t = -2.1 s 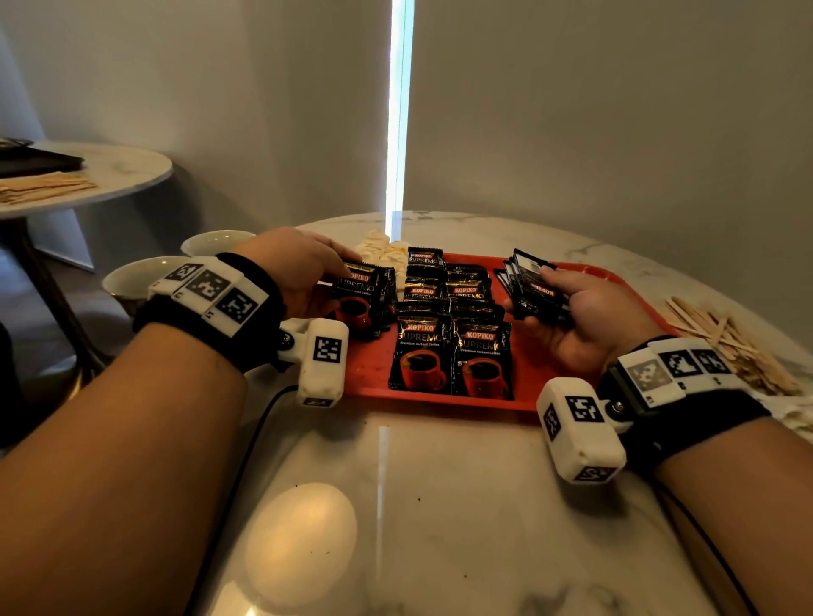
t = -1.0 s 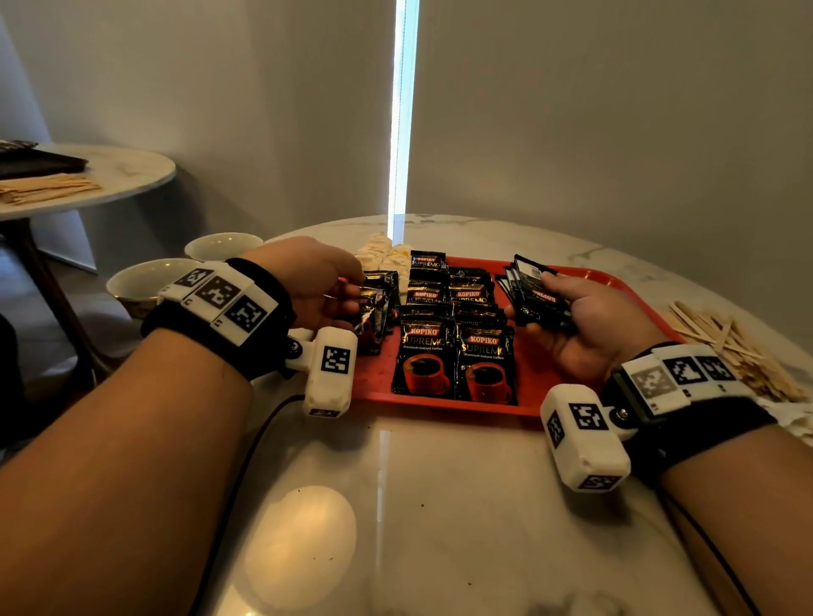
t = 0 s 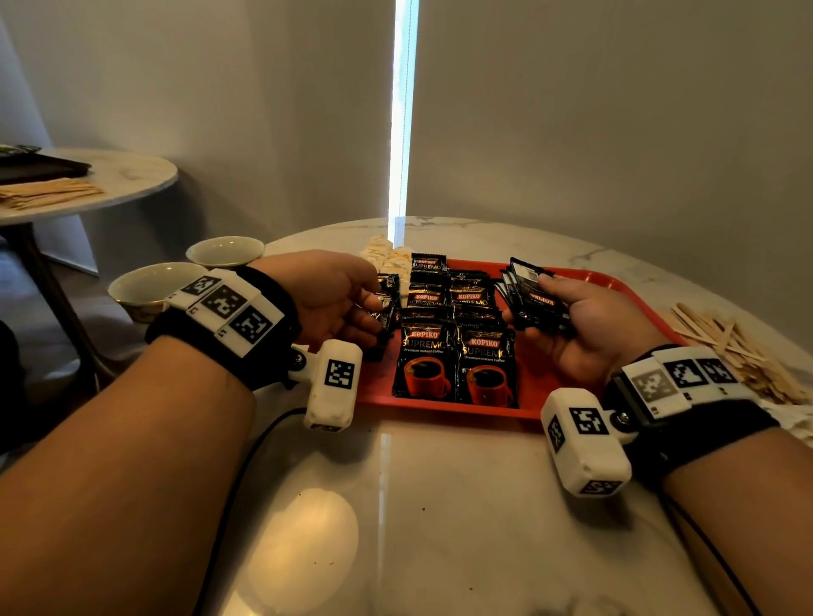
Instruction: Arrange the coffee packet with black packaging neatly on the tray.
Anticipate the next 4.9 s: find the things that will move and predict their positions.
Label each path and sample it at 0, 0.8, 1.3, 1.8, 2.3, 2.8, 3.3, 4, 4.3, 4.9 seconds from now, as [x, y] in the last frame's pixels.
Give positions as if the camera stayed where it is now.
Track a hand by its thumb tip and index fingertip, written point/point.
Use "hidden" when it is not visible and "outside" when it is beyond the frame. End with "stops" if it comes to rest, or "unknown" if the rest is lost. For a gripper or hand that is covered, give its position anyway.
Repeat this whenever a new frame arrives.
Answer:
stack of black coffee packets: [533, 297] [529, 279] [496, 285] [488, 284] [504, 279] [534, 287] stops
black Kopiko coffee packet: hidden hidden hidden hidden [419, 192] [369, 271] [362, 326] stops
left hand: [377, 296]/[373, 311] [418, 251]/[423, 237] [454, 285]/[482, 254] [450, 274]/[467, 266] [389, 192]/[389, 181] [349, 261]/[363, 238] [340, 298]/[363, 289] [344, 289]/[359, 283] [350, 287]/[356, 278] [349, 270]/[365, 262]
right hand: [535, 275]/[512, 282] [533, 253]/[513, 260] [496, 250]/[484, 253] [492, 248]/[472, 264] [506, 249]/[491, 250] [538, 260]/[524, 266] [538, 264]/[519, 272] stops

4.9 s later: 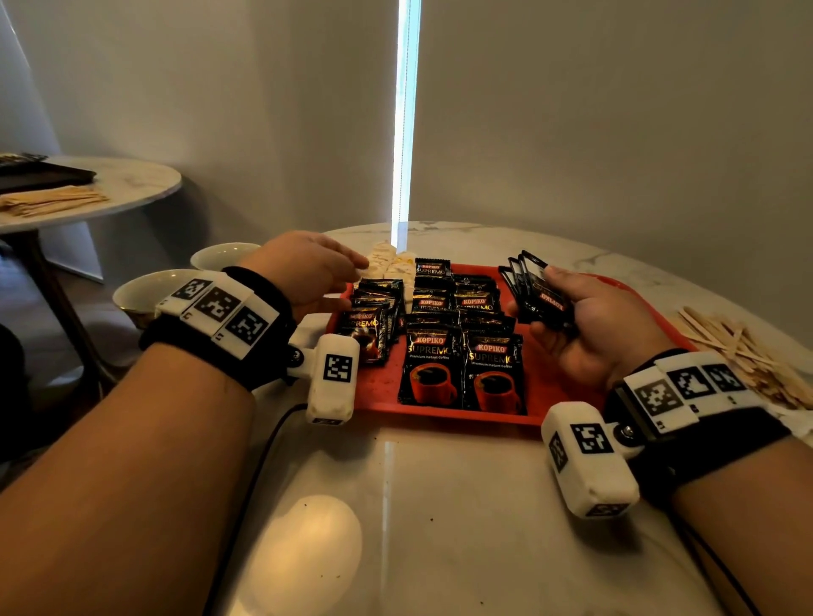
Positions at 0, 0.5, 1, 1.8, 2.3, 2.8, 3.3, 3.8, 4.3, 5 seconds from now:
stack of black coffee packets: [537, 292] [502, 294] [492, 309] [488, 303] [496, 296] [485, 305] [500, 298] [535, 308] [535, 310] [523, 295]
black Kopiko coffee packet: hidden hidden hidden [490, 227] [435, 240] [442, 260] [387, 271] [364, 332] [362, 340] [374, 342]
left hand: [353, 276]/[369, 268] [462, 265]/[475, 243] [471, 292]/[499, 277] [460, 237]/[444, 223] [404, 234]/[401, 218] [414, 240]/[416, 235] [353, 240]/[364, 235] [339, 298]/[353, 294] [334, 304]/[351, 303] [391, 245]/[394, 232]
right hand: [543, 266]/[522, 275] [504, 258]/[492, 261] [488, 268]/[472, 273] [492, 257]/[462, 276] [491, 265]/[480, 257] [475, 284]/[471, 262] [493, 276]/[487, 259] [527, 284]/[520, 285] [525, 286]/[516, 288] [520, 268]/[520, 254]

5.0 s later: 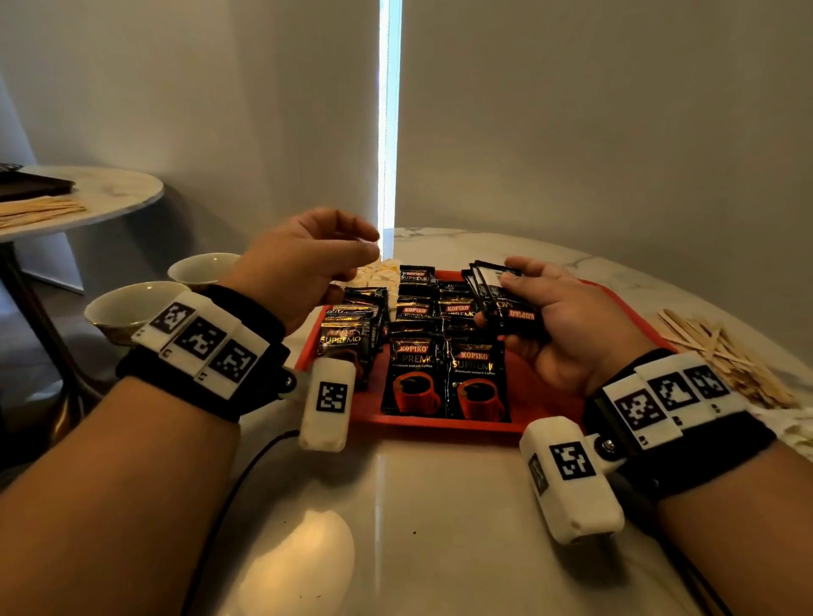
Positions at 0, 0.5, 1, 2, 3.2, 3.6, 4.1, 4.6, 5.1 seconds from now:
stack of black coffee packets: [504, 301] [472, 325] [466, 320] [474, 297] [533, 308] [530, 310] [528, 327] [531, 306] [493, 298]
black Kopiko coffee packet: hidden hidden [443, 252] [424, 316] [343, 351] [344, 351] [351, 355] stops
left hand: [371, 254]/[373, 241] [455, 323]/[479, 299] [423, 244]/[427, 235] [428, 279]/[427, 287] [329, 318]/[337, 320] [324, 316]/[334, 309] [339, 311]/[345, 309] [350, 251]/[355, 247] [431, 292]/[452, 251]
right hand: [501, 275]/[501, 261] [467, 265]/[449, 286] [469, 269]/[444, 289] [467, 276]/[462, 255] [524, 288]/[533, 282] [521, 292]/[527, 285] [515, 312]/[512, 313] [530, 286]/[534, 276] [488, 269]/[480, 278]

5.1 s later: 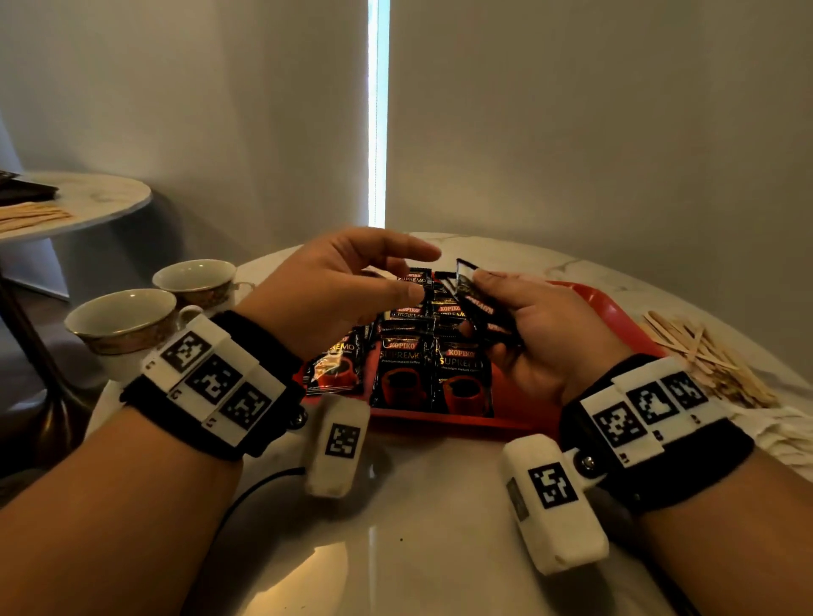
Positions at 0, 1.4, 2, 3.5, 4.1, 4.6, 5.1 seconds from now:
stack of black coffee packets: [479, 302] [455, 313] [514, 304] [510, 311] [482, 285] [455, 314] hidden
black Kopiko coffee packet: hidden [406, 325] [330, 322] [342, 373] stops
left hand: [415, 298]/[436, 257] [399, 285]/[410, 281] [322, 290]/[339, 285] [336, 290]/[348, 284] [398, 254]/[407, 232] [432, 336]/[463, 293] [427, 303]/[443, 288]
right hand: [473, 274]/[466, 282] [442, 284]/[432, 281] [508, 278]/[507, 286] [513, 280]/[509, 283] [490, 283]/[485, 252] [460, 279]/[455, 255] [486, 250]/[440, 265]

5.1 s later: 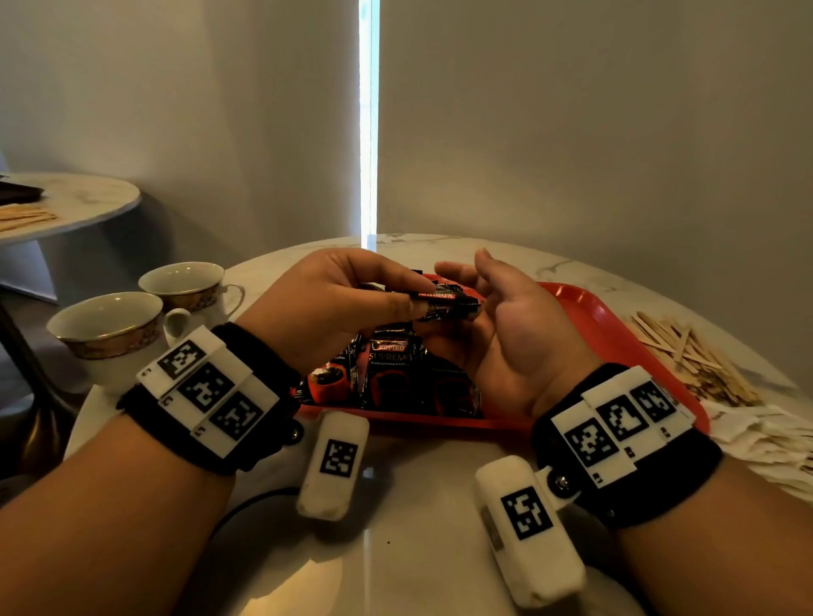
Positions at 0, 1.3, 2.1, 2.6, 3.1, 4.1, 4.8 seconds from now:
black Kopiko coffee packet: [443, 304] [429, 337] [398, 330] [322, 324] [324, 358] [321, 384] [321, 384]
black Kopiko coffee packet: hidden [487, 360] [486, 354] [503, 337] [501, 338] [500, 339] [490, 320]
left hand: [412, 306]/[429, 290] [421, 302]/[403, 302] [391, 281]/[389, 292] [313, 283]/[316, 286] [309, 322]/[312, 327] [302, 326]/[319, 317] [357, 279]/[356, 279]
right hand: [473, 252]/[428, 267] [424, 286]/[420, 295] [429, 286]/[424, 293] [473, 259]/[463, 284] [469, 259]/[460, 289] [469, 257]/[455, 294] [492, 286]/[464, 283]

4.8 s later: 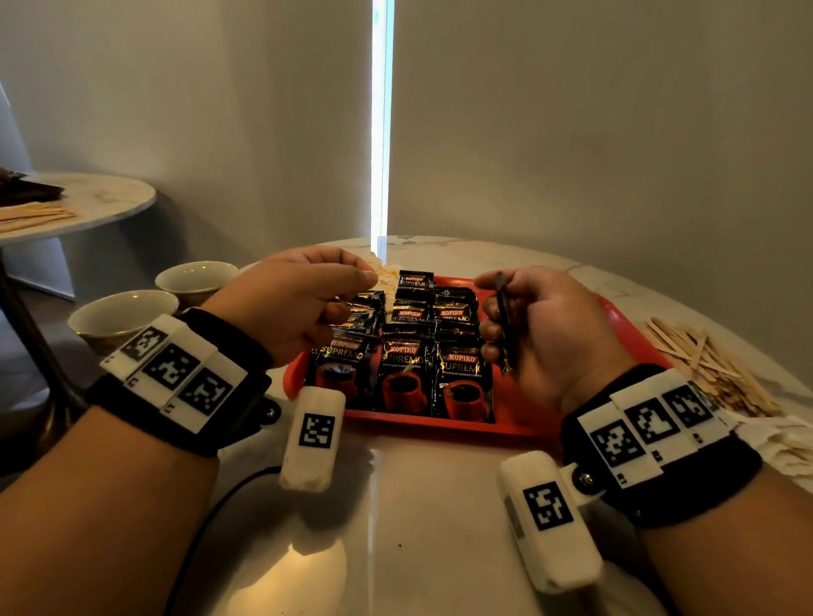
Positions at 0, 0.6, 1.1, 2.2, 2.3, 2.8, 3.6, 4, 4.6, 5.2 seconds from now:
black Kopiko coffee packet: [504, 324] [438, 283] [432, 311] [434, 325] [433, 324] [426, 325] [327, 325] [334, 355] [333, 361] [334, 365]
left hand: [371, 280]/[370, 281] [398, 258]/[410, 321] [420, 304]/[423, 311] [423, 269]/[422, 291] [419, 265]/[419, 288] [414, 271]/[410, 287] [321, 287]/[322, 291] [334, 317]/[336, 321] [319, 337]/[330, 328] [304, 306]/[303, 302]
right hand: [507, 290]/[479, 286] [455, 290]/[469, 270] [454, 276]/[453, 267] [439, 290]/[433, 296] [440, 290]/[434, 297] [447, 284]/[439, 290] [551, 288]/[528, 306] [547, 286]/[525, 307] [545, 287]/[523, 308] [519, 294]/[511, 303]

